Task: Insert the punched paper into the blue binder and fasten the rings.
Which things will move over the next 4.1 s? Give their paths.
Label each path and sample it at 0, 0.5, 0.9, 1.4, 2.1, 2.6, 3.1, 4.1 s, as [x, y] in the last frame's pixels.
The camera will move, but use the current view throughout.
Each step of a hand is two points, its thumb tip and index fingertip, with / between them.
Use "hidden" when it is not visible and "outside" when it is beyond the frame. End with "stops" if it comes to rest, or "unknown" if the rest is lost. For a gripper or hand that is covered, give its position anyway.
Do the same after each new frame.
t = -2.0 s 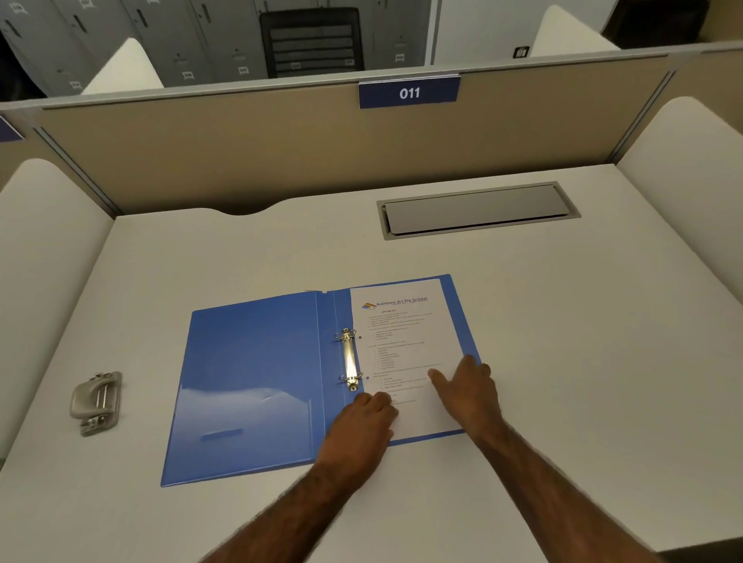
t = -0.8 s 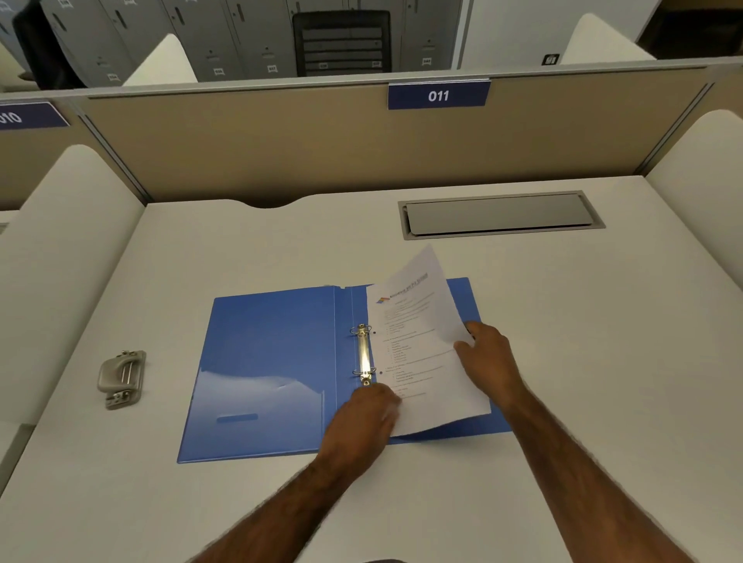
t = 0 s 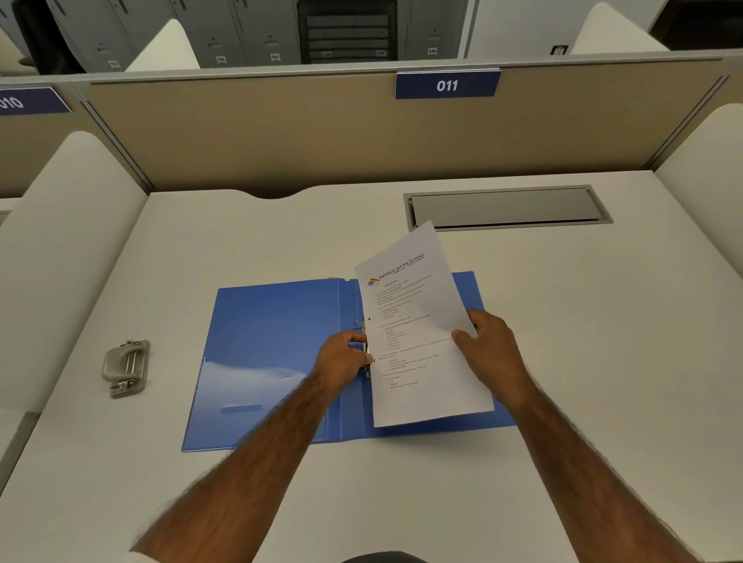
punched white paper sheets: [421, 332] [425, 335] [423, 333] [427, 342] [422, 351] [424, 350] [423, 349] [417, 346]
left hand: [371, 356]/[368, 344] [356, 325]/[356, 322] [360, 309]/[360, 306] [368, 314]/[366, 311] [381, 311]/[354, 327] [383, 314]/[354, 328] [377, 315]/[352, 324] [436, 397]/[427, 358]
right hand: [456, 328]/[452, 318] [459, 328]/[456, 320] [458, 325]/[454, 319] [464, 334]/[465, 336] [459, 347]/[466, 358] [354, 352]/[373, 361] [363, 357]/[372, 360] [457, 359]/[475, 365]

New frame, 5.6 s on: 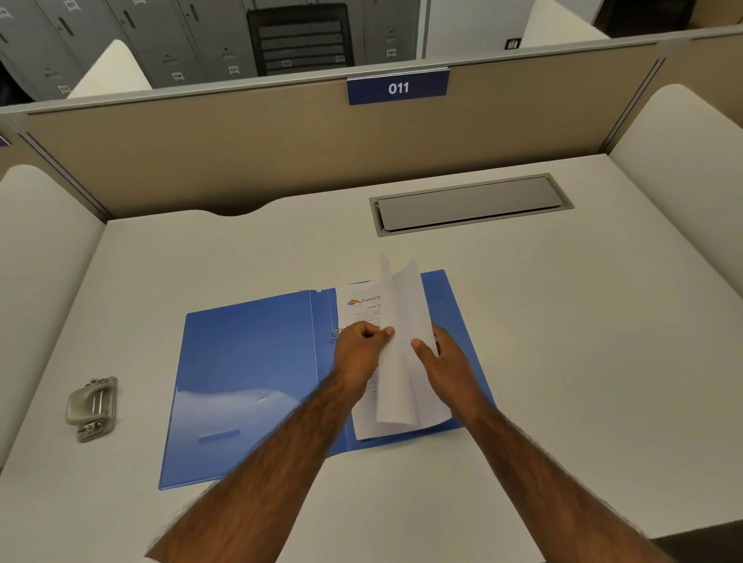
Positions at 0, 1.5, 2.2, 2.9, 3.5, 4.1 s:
punched white paper sheets: [395, 351] [350, 365] [352, 362] [342, 367] [343, 367] [270, 379]
left hand: [387, 325]/[384, 336] [399, 319]/[398, 339] [368, 328]/[362, 343] [240, 376]/[227, 396] [237, 369]/[231, 372] [214, 379]/[225, 378]
right hand: [415, 337]/[421, 325] [425, 321]/[406, 328] [426, 327]/[414, 330] [448, 319]/[444, 319] [429, 359]/[443, 365] [261, 384]/[268, 387]

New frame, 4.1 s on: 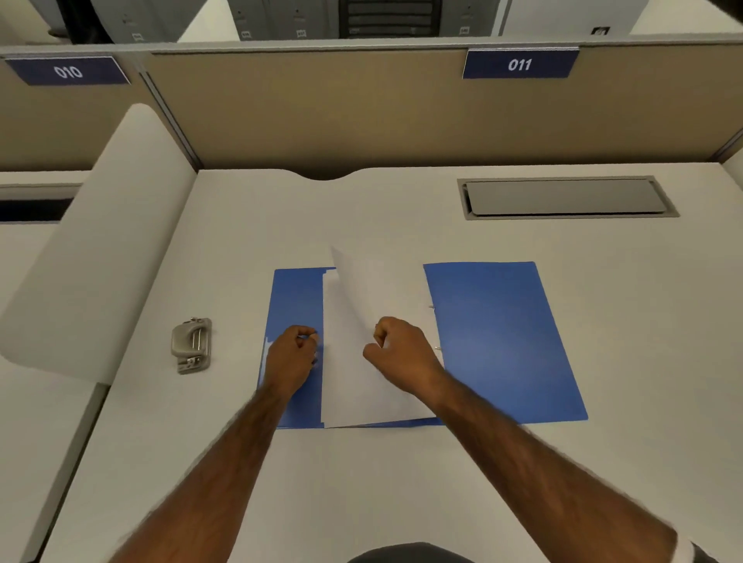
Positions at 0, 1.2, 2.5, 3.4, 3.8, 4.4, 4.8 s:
punched white paper sheets: [378, 344] [374, 342] [376, 341] [498, 338] [493, 340] stops
left hand: [308, 335]/[316, 336] [319, 344]/[318, 326] [346, 348]/[346, 345] [454, 352]/[440, 322] [465, 350]/[446, 316] stops
right hand: [367, 347]/[377, 350] [345, 401]/[362, 379] [415, 355]/[433, 358] [529, 318]/[530, 318] [530, 320]/[536, 329] [545, 330]/[552, 336] [544, 329]/[539, 335]

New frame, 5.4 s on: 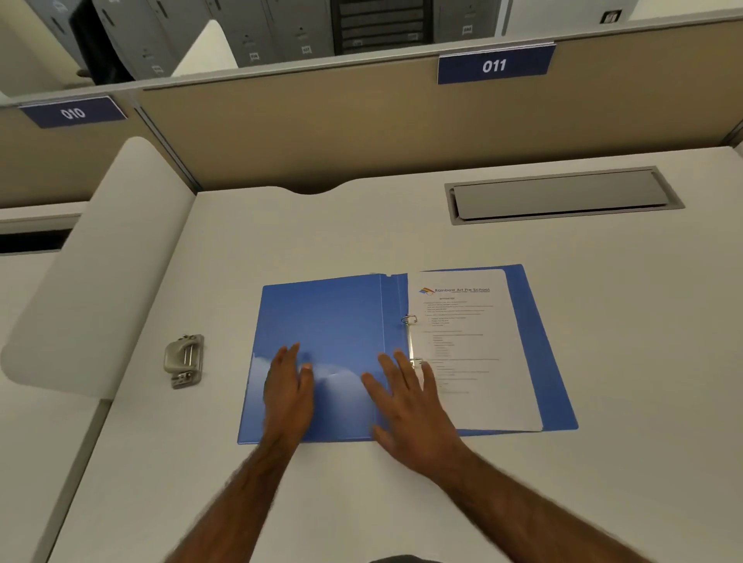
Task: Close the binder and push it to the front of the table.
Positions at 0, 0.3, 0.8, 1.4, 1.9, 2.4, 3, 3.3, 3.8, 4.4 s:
blue ring binder: [398, 354] [398, 354] [396, 337] [439, 326] [493, 323] [481, 339] [473, 329] [425, 306] [374, 246] [368, 233]
left hand: [301, 366]/[292, 349] [253, 375]/[254, 377] [213, 316]/[252, 333] [413, 271]/[422, 252] [495, 360]/[472, 320] [470, 361]/[418, 321] [456, 334]/[427, 332] [390, 310]/[373, 312] [340, 242]/[316, 231] [337, 229]/[310, 218]
right hand: [375, 430]/[370, 380] [374, 444]/[360, 403] [359, 411]/[371, 362] [480, 261]/[446, 250] [573, 325]/[573, 331] [558, 368]/[567, 357] [530, 353]/[552, 343] [496, 327]/[500, 314] [430, 255]/[429, 248] [419, 242]/[418, 238]

